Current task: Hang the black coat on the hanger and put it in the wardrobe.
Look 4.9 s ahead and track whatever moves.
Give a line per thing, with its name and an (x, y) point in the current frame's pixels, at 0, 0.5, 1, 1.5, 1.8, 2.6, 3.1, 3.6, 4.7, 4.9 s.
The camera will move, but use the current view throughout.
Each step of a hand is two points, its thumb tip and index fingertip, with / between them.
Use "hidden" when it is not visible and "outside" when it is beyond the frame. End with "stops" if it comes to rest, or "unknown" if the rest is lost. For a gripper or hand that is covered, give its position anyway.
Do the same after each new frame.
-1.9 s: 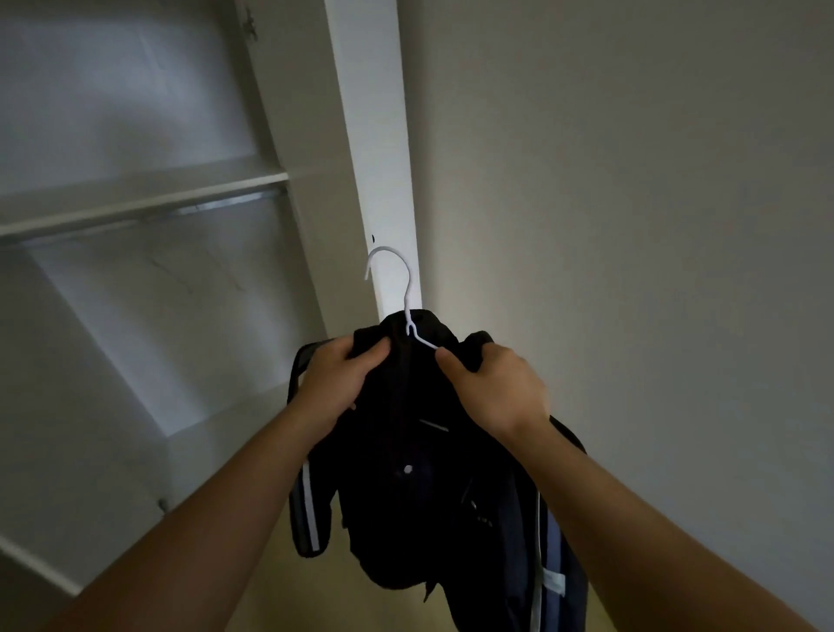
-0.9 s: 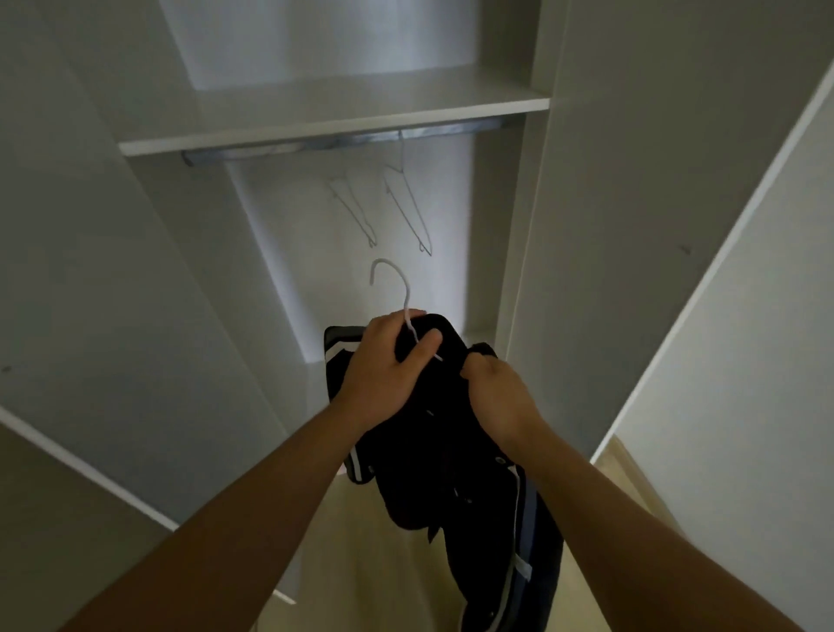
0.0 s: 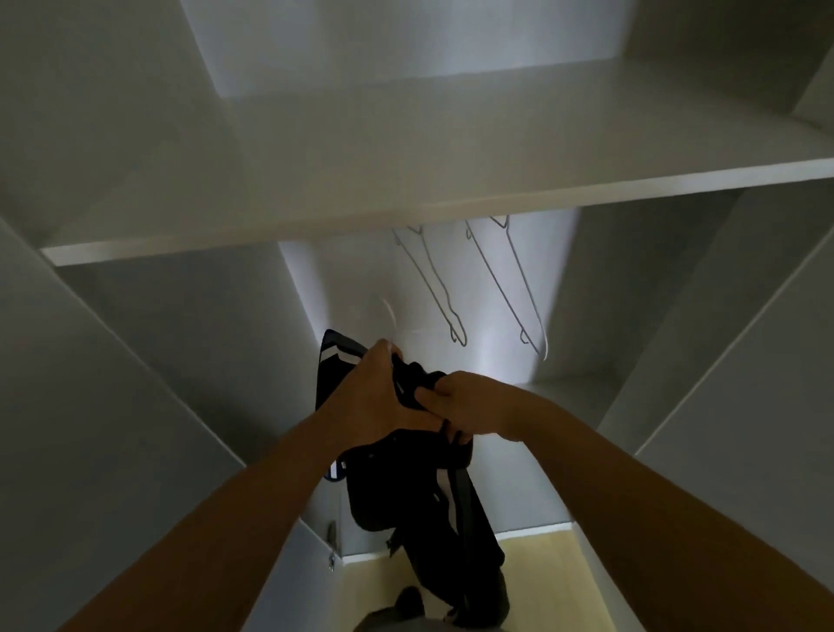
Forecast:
black coat with striped sleeves: (410, 476) (400, 398) (421, 372) (470, 360) (495, 359) (488, 349) (483, 337) (480, 320) (449, 313) (451, 315)
white wire hanger: (394, 336) (392, 278) (439, 257) (486, 229) (511, 225) (528, 233) (512, 217) (493, 225) (489, 230) (489, 230)
pair of empty white wire hangers: (472, 280) (481, 290) (509, 279) (596, 266) (613, 267) (601, 255) stops
left hand: (443, 422)/(403, 363) (424, 363)/(396, 320) (452, 334)/(425, 295) (496, 303)/(468, 264) (522, 298)/(487, 256) (533, 285)/(502, 246) (477, 262)/(457, 240) (448, 281)/(440, 268) (430, 319)/(426, 301) (427, 320)/(422, 301)
right hand: (411, 391)/(427, 418) (454, 319)/(472, 337) (535, 332)/(530, 335) (610, 320)/(612, 318) (649, 319)/(646, 319) (529, 327)/(534, 339) (526, 283)/(527, 289) (522, 285)/(522, 279) (505, 377)/(507, 367) (504, 368)/(502, 368)

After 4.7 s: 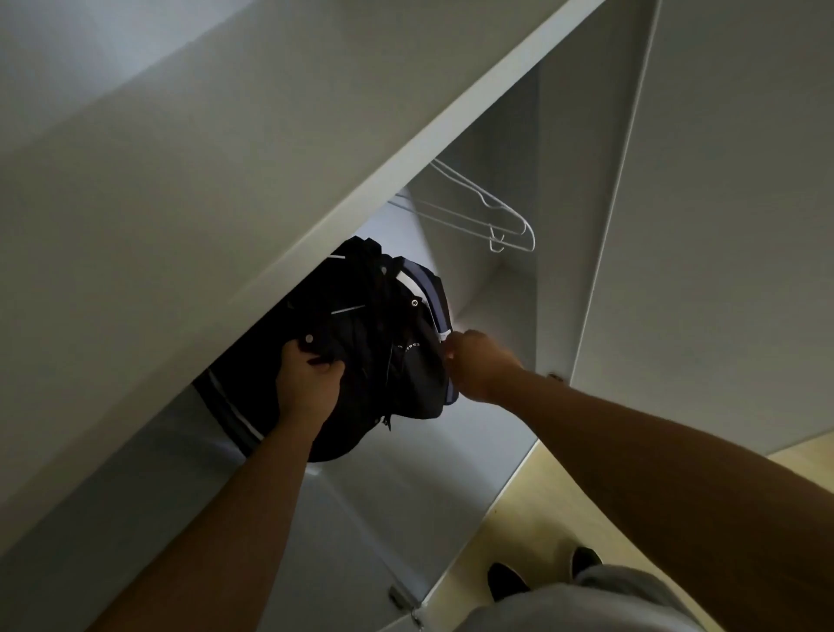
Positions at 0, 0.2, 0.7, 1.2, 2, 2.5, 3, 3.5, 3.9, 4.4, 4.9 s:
black coat with striped sleeves: (354, 345) (358, 345) (379, 323) (359, 324) (368, 316) (392, 312) (402, 311) (417, 317) (410, 331) (409, 338) (405, 326)
left hand: (341, 365)/(321, 349) (338, 368)/(317, 354) (363, 395)/(351, 381) (368, 405)/(363, 393) (415, 383)/(406, 372) (414, 397)/(414, 395) (391, 400)/(392, 399) (423, 403)/(423, 399) (424, 385)/(427, 394) (442, 396)/(444, 401) (432, 396)/(427, 404)
right hand: (455, 365)/(448, 351) (448, 357)/(445, 356) (458, 370)/(458, 373) (429, 352)/(430, 347) (438, 385)/(434, 379) (429, 396)/(432, 387) (447, 394)/(448, 388) (439, 401)/(439, 404) (450, 392)/(446, 388) (433, 412)/(429, 394) (443, 407)/(448, 403)

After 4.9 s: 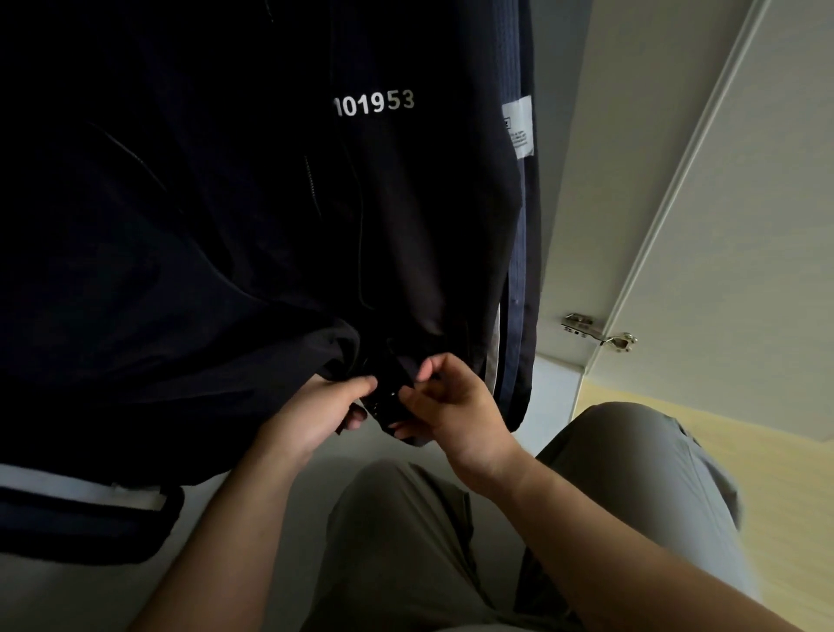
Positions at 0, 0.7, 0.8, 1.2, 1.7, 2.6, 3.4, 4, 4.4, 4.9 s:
black coat with striped sleeves: (274, 195) (279, 201) (278, 205) (273, 212) (276, 210) (274, 214) stops
left hand: (372, 378)/(365, 397) (391, 368)/(389, 368) (387, 368)/(383, 366) (381, 373)/(377, 374) (340, 405)/(351, 395) (351, 362)/(349, 357) (343, 359)/(346, 351) (342, 361)/(351, 357) (351, 376)/(352, 368) (343, 402)/(348, 400)
right hand: (405, 392)/(415, 380) (386, 417)/(388, 390) (385, 417)/(386, 392) (372, 420)/(374, 402) (390, 401)/(398, 396) (387, 401)/(392, 392) (381, 403)/(381, 395) (377, 401)/(380, 395) (381, 402)/(384, 394) (371, 421)/(374, 417)

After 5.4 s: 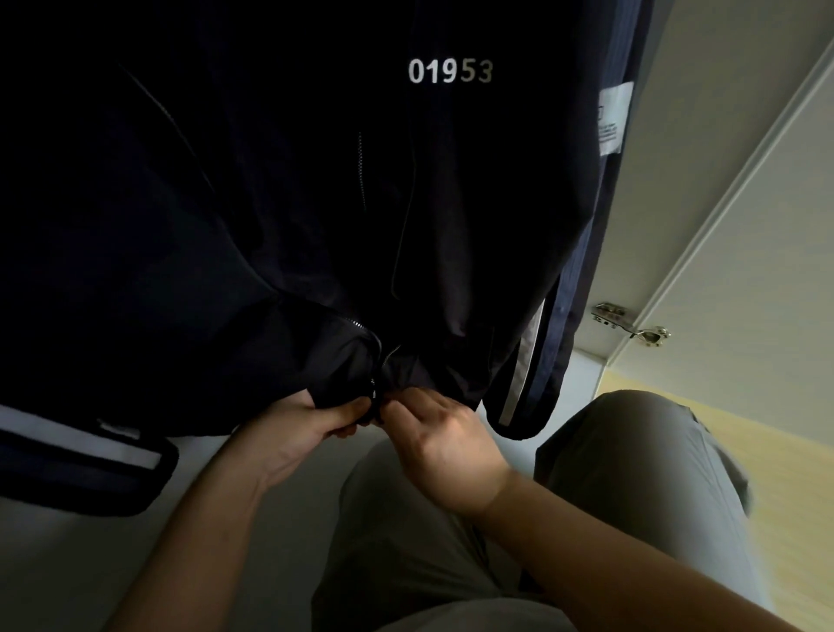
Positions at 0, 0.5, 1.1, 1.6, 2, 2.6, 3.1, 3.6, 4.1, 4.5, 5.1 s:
black coat with striped sleeves: (319, 182) (331, 191) (326, 193) (303, 186) (298, 189) (318, 174) (316, 175) (308, 169) (287, 152) (274, 154) (269, 152)
left hand: (369, 402)/(366, 401) (375, 430)/(359, 421) (374, 405)/(361, 390) (362, 384)/(340, 402) (353, 397)/(335, 397) (356, 388)/(341, 395) (345, 366)/(328, 377) (349, 338)/(337, 346) (350, 312)/(337, 329) (342, 305)/(319, 326) (323, 288)/(305, 306)
right hand: (389, 421)/(387, 412) (375, 417)/(374, 423) (390, 378)/(390, 381) (380, 359)/(381, 362) (357, 382)/(363, 385) (385, 351)/(385, 347) (379, 341)/(374, 329) (375, 326)/(372, 316) (377, 305)/(375, 296) (367, 289)/(363, 281) (354, 272)/(352, 263)

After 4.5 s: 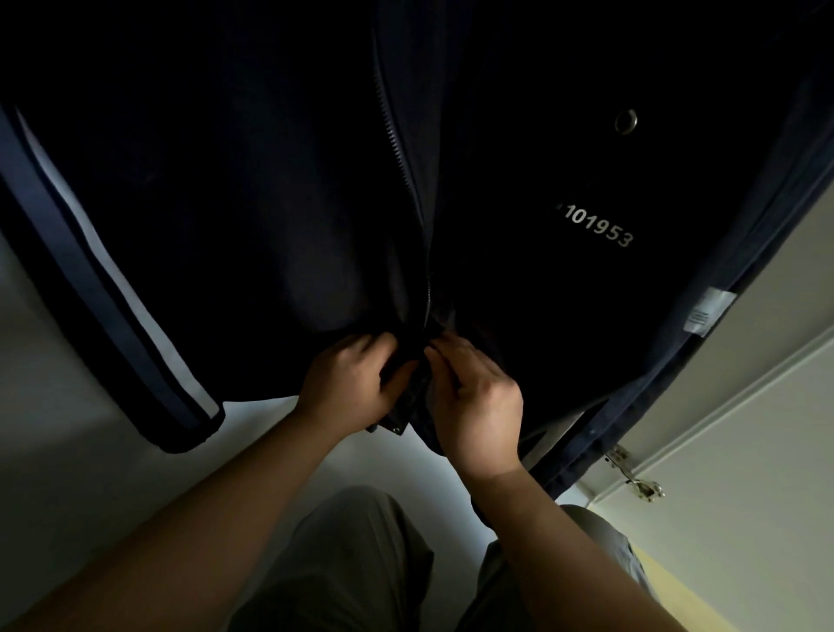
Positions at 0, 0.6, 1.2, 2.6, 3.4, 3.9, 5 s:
black coat with striped sleeves: (410, 228) (412, 228) (405, 226) (410, 216) (416, 211) (418, 207) (430, 157)
left hand: (408, 356)/(381, 365) (402, 337)/(380, 346) (389, 329)/(377, 340) (389, 337)/(370, 338) (385, 328)/(373, 329) (404, 287)/(385, 302) (442, 224)/(414, 249)
right hand: (439, 353)/(437, 345) (440, 337)/(439, 330) (438, 331)/(448, 316) (394, 337)/(417, 322) (423, 308)/(418, 348) (439, 284)/(445, 329) (500, 211)/(504, 254)

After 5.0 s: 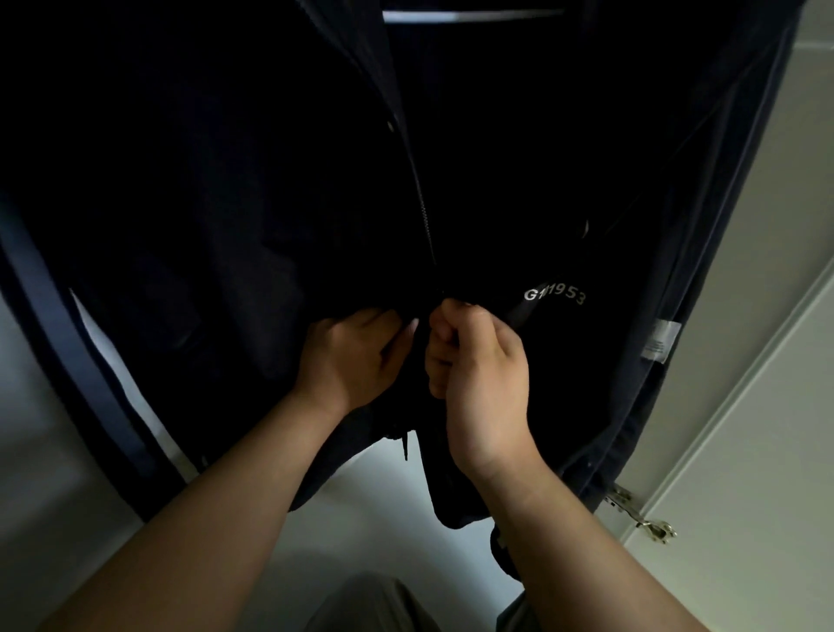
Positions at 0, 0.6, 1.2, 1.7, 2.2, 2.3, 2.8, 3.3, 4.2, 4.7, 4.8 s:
black coat with striped sleeves: (384, 267) (363, 253) (362, 247) (357, 221) (359, 175) (356, 175) (359, 118) (369, 100) (367, 118) (370, 143) (368, 149)
left hand: (406, 315)/(386, 338) (416, 310)/(389, 330) (432, 237)/(408, 258) (452, 161)/(429, 188) (458, 94)/(422, 151) (440, 97)/(408, 155) outside outside outside outside outside
right hand: (447, 308)/(455, 346) (455, 271)/(463, 309) (467, 216)/(482, 257) (512, 122)/(524, 167) outside outside outside/(612, 61) outside outside (373, 117)/(447, 125) (353, 123)/(440, 158)

